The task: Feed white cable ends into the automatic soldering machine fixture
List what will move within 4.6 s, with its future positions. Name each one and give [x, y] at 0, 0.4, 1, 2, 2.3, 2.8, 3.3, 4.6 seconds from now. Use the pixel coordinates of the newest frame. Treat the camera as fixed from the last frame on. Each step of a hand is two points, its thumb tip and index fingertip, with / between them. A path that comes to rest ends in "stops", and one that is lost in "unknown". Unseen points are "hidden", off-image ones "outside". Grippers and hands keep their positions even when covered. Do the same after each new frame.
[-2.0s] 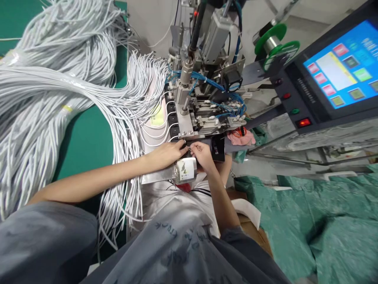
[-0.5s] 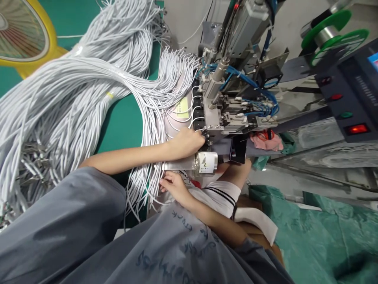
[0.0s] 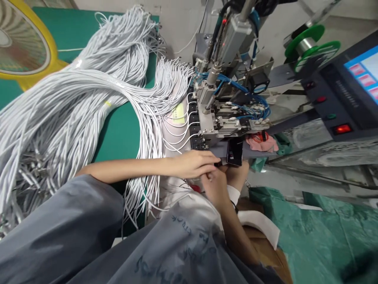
white cable: [192, 186] [210, 153] [209, 152] [207, 150] [206, 148] [206, 147] [206, 147] [193, 138]
left hand: [215, 168]/[222, 163] [210, 151]/[213, 155] [211, 152]/[210, 157] [211, 153]/[210, 156] [204, 150]/[205, 150] [197, 149]/[206, 148] [197, 150]/[205, 147] [186, 140]/[189, 142]
right hand: [198, 170]/[197, 170] [214, 153]/[215, 152] [212, 151]/[210, 149] [213, 148]/[209, 150] [212, 146]/[210, 148] [209, 147]/[209, 149] [209, 147]/[209, 149] [219, 150]/[215, 156]

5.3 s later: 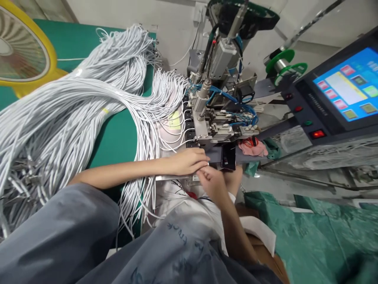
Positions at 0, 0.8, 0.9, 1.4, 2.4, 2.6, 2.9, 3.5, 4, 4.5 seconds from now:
white cable: [197, 173] [209, 158] [208, 157] [205, 160] [206, 158] [204, 155] [204, 155] [202, 154] stops
left hand: [204, 160]/[206, 160] [209, 159]/[211, 164] [208, 158]/[209, 163] [202, 160]/[200, 162] [206, 159]/[205, 160] [201, 156]/[202, 159] [202, 155]/[204, 158] [201, 155]/[202, 158] [197, 154]/[200, 156] [194, 154]/[200, 154]
right hand: [197, 170]/[197, 175] [212, 157]/[209, 156] [211, 157]/[207, 157] [208, 159]/[205, 162] [211, 154]/[205, 160] [209, 154]/[208, 164] [209, 151]/[210, 163] [207, 150]/[205, 158] [204, 151]/[204, 154] [204, 151]/[205, 154]

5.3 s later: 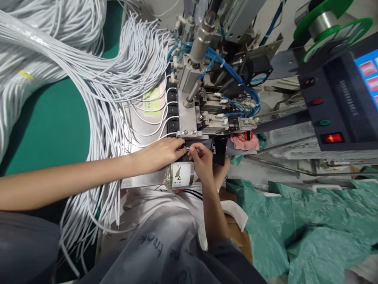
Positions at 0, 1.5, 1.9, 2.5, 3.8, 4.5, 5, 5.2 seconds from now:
white cable: [187, 148] [165, 139] [167, 137] stops
white cable: hidden [115, 202] [156, 207] [193, 160] [189, 162] [187, 150] stops
white cable: hidden hidden hidden [184, 176] [173, 190] [172, 184] stops
left hand: [176, 151]/[184, 150] [157, 136]/[160, 141] [190, 194]/[189, 185] [187, 161]/[194, 159] [184, 162]/[182, 164] [172, 153]/[186, 150] stops
right hand: [190, 146]/[190, 150] [113, 199]/[114, 211] [160, 186]/[158, 181] [195, 160]/[197, 154] [195, 156]/[195, 171] [191, 149]/[189, 150] [189, 148]/[190, 152] [190, 146]/[189, 148]

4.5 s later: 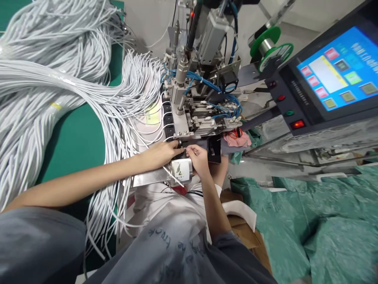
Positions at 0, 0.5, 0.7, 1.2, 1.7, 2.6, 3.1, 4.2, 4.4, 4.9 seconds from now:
white cable: [184, 149] [184, 148] [184, 148] [180, 150] [173, 142] [168, 135] [165, 130] stops
white cable: [175, 178] [174, 177] [174, 177] [174, 178] [167, 182] [170, 174] [162, 174] [183, 163] [190, 156] [187, 155]
left hand: [172, 152]/[183, 149] [173, 152]/[183, 149] [173, 153]/[183, 149] [165, 154]/[164, 158] [171, 152]/[173, 152] [170, 131]/[173, 135] unknown
right hand: [187, 148]/[186, 149] [186, 148]/[187, 151] [186, 146]/[186, 148] [185, 145]/[187, 151] [173, 185]/[171, 181] [178, 181]/[172, 175] [172, 178]/[166, 178] [184, 165]/[186, 164] [190, 157]/[191, 154] [188, 156]/[186, 155]

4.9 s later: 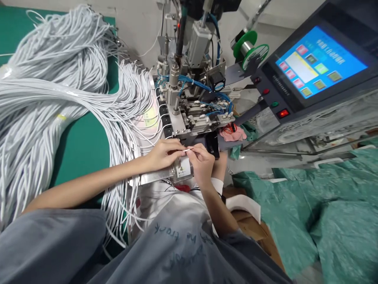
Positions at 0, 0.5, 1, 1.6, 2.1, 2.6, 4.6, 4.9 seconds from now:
white cable: [186, 149] [186, 151] [183, 152] [184, 145] [183, 146] [183, 147] [167, 138] [167, 138]
white cable: hidden hidden hidden hidden hidden hidden [173, 180] [192, 164]
left hand: [185, 152]/[188, 153] [183, 151]/[185, 155] [180, 152]/[180, 156] [178, 149]/[181, 150] [176, 150]/[182, 147] [175, 150]/[179, 148] [191, 173]/[195, 162] [190, 165]/[194, 164]
right hand: [188, 150]/[185, 150] [188, 151]/[185, 153] [187, 150]/[185, 157] [189, 145]/[186, 148] [186, 144]/[186, 147] [186, 144]/[186, 148] [172, 177]/[172, 183] [194, 164]/[198, 162]

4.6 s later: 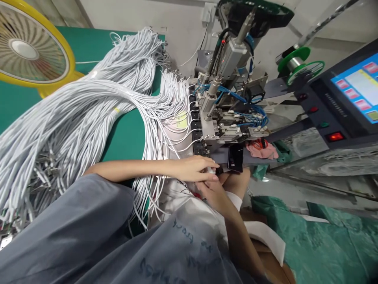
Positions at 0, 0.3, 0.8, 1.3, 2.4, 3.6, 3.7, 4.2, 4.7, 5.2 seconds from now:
white cable: [198, 182] [221, 171] [221, 168] [216, 167] [211, 153] [210, 152] [207, 152] [195, 141] stops
white cable: hidden hidden hidden hidden hidden hidden hidden hidden [173, 192] [188, 194]
left hand: [218, 180]/[221, 170] [218, 172]/[221, 172] [220, 171]/[219, 176] [215, 169]/[210, 172] [204, 155]/[201, 157] [199, 155]/[207, 153] [195, 155]/[197, 156] [190, 143]/[193, 143] [211, 176]/[209, 172] [217, 188]/[220, 184]
right hand: [196, 179]/[196, 185] [222, 171]/[225, 171] [221, 168]/[217, 168] [217, 167]/[214, 175] [214, 154]/[212, 153] [211, 149]/[211, 155] [209, 149]/[211, 156] [195, 168]/[192, 169] [175, 183]/[172, 194] [188, 187]/[188, 199]

